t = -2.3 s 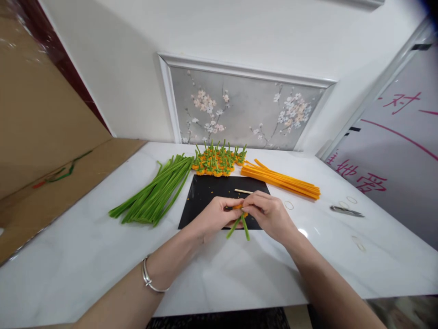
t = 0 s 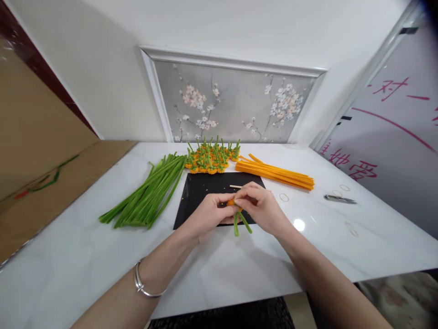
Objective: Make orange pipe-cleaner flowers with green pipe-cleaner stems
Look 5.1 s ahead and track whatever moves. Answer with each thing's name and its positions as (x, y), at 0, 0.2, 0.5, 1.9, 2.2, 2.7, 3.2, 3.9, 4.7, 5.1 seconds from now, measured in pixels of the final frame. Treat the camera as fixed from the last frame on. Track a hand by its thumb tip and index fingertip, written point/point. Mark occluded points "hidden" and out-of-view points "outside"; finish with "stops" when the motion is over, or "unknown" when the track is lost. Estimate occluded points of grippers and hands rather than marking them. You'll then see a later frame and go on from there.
orange pipe-cleaner flower with green stem: (235, 207) (239, 200) (232, 196) (236, 196) (236, 197) (234, 199) (235, 201) (235, 205) stops
left hand: (245, 210)/(250, 201) (241, 197)/(244, 191) (234, 189)/(234, 190) (234, 192)/(238, 189) (235, 192)/(238, 190) (236, 192)/(238, 192) (238, 193)/(238, 195) (239, 194)/(240, 194) (236, 199)/(245, 196) (237, 197)/(241, 200)
right hand: (239, 199)/(238, 201) (248, 185)/(248, 189) (241, 194)/(245, 205) (237, 196)/(237, 198) (237, 198)/(241, 199) (237, 197)/(238, 204) (238, 202)/(238, 206) (241, 197)/(237, 203) (238, 202)/(239, 213) (242, 203)/(236, 207)

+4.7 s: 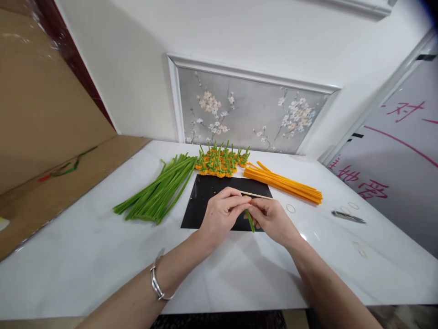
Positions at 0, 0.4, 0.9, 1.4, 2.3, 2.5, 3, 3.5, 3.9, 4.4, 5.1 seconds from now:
orange pipe-cleaner flower with green stem: (247, 209) (245, 209) (242, 206) (244, 211) (245, 208) (241, 199) (241, 202) (242, 203) (243, 201) stops
left hand: (247, 203)/(256, 201) (248, 200)/(250, 204) (246, 198)/(249, 200) (248, 199)/(250, 206) (248, 196)/(249, 201) (241, 190)/(243, 194) (246, 196)/(239, 198) (244, 199)/(246, 198) (243, 199)/(244, 197) (243, 201)/(248, 200) (244, 199)/(248, 194)
right hand: (248, 206)/(247, 217) (251, 207)/(245, 211) (251, 201)/(251, 207) (252, 205)/(249, 211) (253, 201)/(249, 206) (252, 199)/(252, 206) (247, 207)/(245, 208) (249, 205)/(247, 206) (247, 207)/(245, 200) (248, 200)/(253, 198) (252, 199)/(249, 199)

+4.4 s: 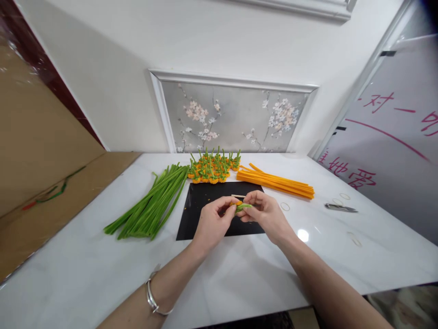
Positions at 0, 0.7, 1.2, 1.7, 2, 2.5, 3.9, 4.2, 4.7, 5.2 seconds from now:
right hand: (241, 205)/(246, 203) (245, 204)/(242, 204) (246, 206)/(242, 211) (241, 207)/(244, 219) (248, 209)/(241, 214) (247, 202)/(244, 206) (244, 210)/(243, 206) (241, 206)/(242, 206) (243, 202)/(240, 200) (243, 207)/(242, 210)

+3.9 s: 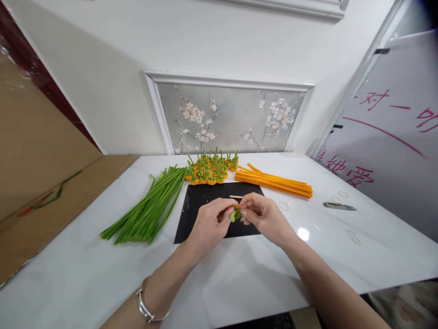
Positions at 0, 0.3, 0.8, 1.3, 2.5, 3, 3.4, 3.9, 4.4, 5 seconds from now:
orange pipe-cleaner flower with green stem: (237, 212) (236, 212) (234, 210) (235, 212) (236, 208) (237, 208) (238, 211) (238, 215) (237, 202) (236, 206)
left hand: (232, 210)/(241, 206) (232, 209)/(240, 207) (233, 207)/(237, 204) (235, 209)/(240, 208) (234, 210)/(236, 211) (237, 203)/(234, 206) (237, 206)/(238, 209) (238, 206)/(238, 210) (241, 210)/(237, 199) (241, 211)/(237, 198)
right hand: (242, 212)/(241, 208) (238, 208)/(240, 207) (241, 204)/(238, 202) (242, 208)/(240, 212) (243, 208)/(239, 215) (247, 204)/(243, 204) (243, 209)/(245, 217) (245, 204)/(244, 206) (244, 202)/(247, 202) (244, 208)/(242, 206)

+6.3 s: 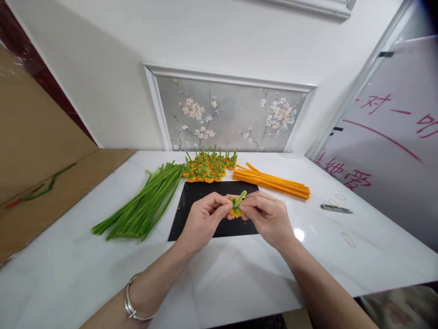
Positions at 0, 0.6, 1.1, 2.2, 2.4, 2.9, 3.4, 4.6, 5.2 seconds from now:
orange pipe-cleaner flower with green stem: (235, 208) (237, 212) (237, 222) (234, 210) (234, 210) (230, 203) (228, 204) (234, 205) (228, 202)
left hand: (234, 205)/(231, 208) (238, 212)/(235, 210) (239, 216)/(236, 218) (238, 214)/(236, 208) (236, 214)/(236, 207) (233, 209)/(232, 194) (229, 201)/(229, 196) (233, 204)/(237, 195) (231, 204)/(224, 205)
right hand: (245, 206)/(240, 212) (247, 206)/(239, 204) (244, 212)/(238, 217) (241, 213)/(239, 210) (241, 212)/(240, 209) (238, 214)/(235, 212) (237, 216)/(225, 217) (241, 202)/(243, 203) (242, 209)/(230, 203)

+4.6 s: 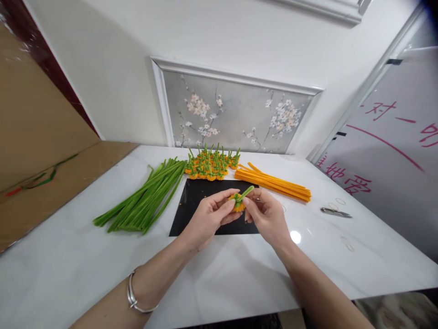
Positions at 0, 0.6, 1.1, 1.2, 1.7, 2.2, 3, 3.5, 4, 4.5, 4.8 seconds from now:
orange pipe-cleaner flower with green stem: (237, 203) (232, 199) (232, 202) (234, 201) (235, 196) (239, 200) (235, 198) (236, 198) (236, 199) (232, 198) (232, 193)
left hand: (237, 201)/(240, 193) (236, 201)/(227, 202) (235, 201)/(227, 203) (236, 201)/(227, 203) (236, 201)/(229, 196) (238, 205)/(241, 194) (237, 201)/(237, 192) (234, 199)/(232, 190) (231, 195)/(234, 194) (231, 199)/(233, 195) (226, 195)/(229, 190)
right hand: (244, 200)/(246, 201) (245, 207)/(234, 200) (248, 207)/(235, 201) (247, 206)/(236, 201) (241, 202)/(239, 202) (240, 204)/(243, 211) (244, 199)/(240, 202) (246, 198)/(246, 200) (246, 198)/(246, 200) (245, 203)/(237, 203) (238, 208)/(235, 207)

